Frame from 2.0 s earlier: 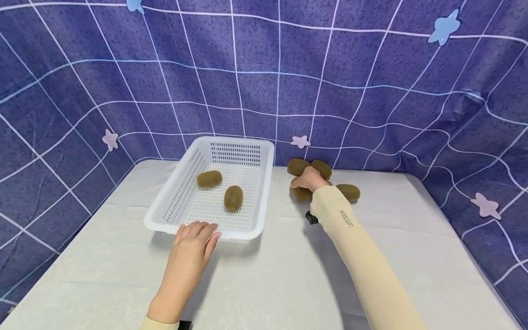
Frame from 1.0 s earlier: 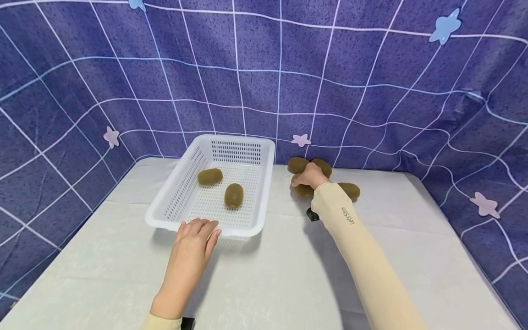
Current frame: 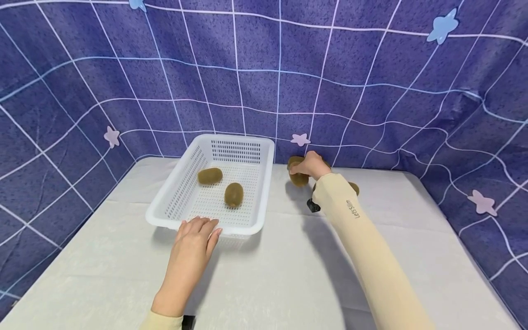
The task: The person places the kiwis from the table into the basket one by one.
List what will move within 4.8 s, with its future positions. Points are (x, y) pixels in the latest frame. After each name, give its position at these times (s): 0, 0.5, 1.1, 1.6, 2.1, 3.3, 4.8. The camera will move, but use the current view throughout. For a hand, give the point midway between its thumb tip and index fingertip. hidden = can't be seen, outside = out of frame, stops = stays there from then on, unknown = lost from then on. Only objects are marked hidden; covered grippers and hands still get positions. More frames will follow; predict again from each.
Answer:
brown kiwi: (299, 175) (297, 169) (292, 160) (283, 154) (269, 149) (240, 151) (243, 173)
right hand: (292, 167) (291, 161) (285, 156) (277, 150) (263, 144) (240, 142) (240, 166)

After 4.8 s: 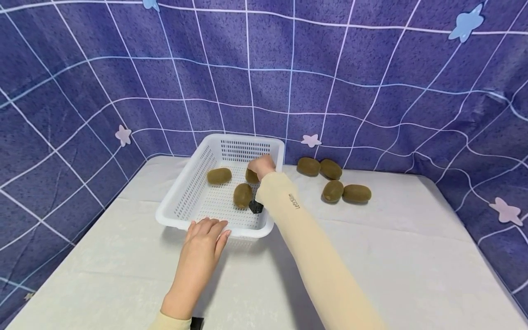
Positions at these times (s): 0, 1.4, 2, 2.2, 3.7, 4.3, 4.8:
right hand: (250, 166) (252, 150) (267, 150) (274, 149) (331, 177) stops

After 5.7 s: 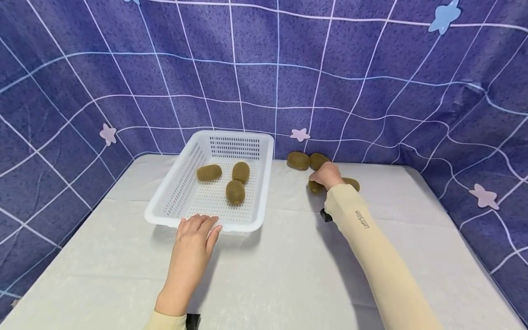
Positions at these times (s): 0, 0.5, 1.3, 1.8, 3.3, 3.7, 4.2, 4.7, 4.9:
brown kiwi: (317, 183) (317, 181) (315, 171) (309, 164) (284, 148) (272, 144) (254, 143) (234, 148) (228, 152)
right hand: (312, 174) (312, 175) (310, 167) (304, 160) (279, 143) (267, 141) (249, 138) (230, 143) (224, 148)

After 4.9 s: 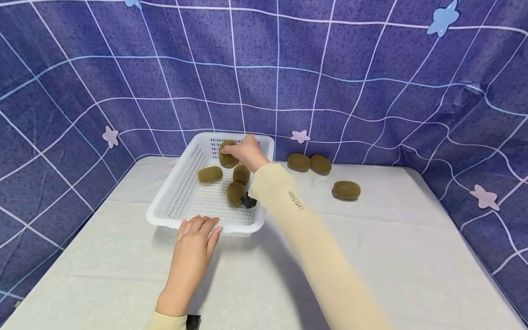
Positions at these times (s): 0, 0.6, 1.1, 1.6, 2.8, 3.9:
brown kiwi: (229, 154) (216, 178) (220, 190) (206, 201) stops
right hand: (225, 150) (208, 173) (210, 183) (214, 184) (228, 169) (270, 162)

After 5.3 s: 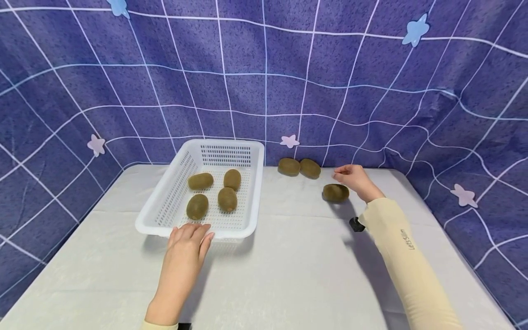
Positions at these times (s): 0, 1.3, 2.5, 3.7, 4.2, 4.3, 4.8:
brown kiwi: (335, 193) (333, 196) (334, 198) (325, 187) (315, 181) (313, 179) (299, 172)
right hand: (327, 174) (327, 189) (327, 195) (318, 185) (309, 178) (308, 177) (295, 169)

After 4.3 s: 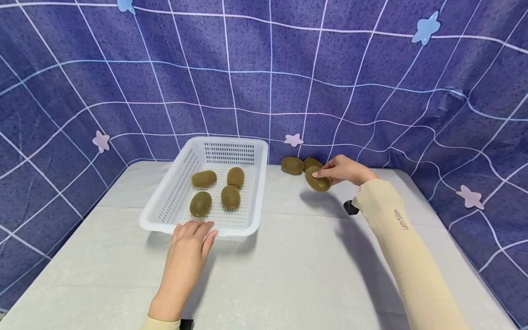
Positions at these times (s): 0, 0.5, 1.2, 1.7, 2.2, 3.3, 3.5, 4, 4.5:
brown kiwi: (318, 179) (304, 171) (285, 156) (264, 150) (243, 148) (218, 160) (216, 165) (214, 173) (215, 178)
right hand: (312, 177) (299, 168) (280, 154) (258, 148) (238, 145) (216, 154) (214, 156) (211, 166) (211, 172)

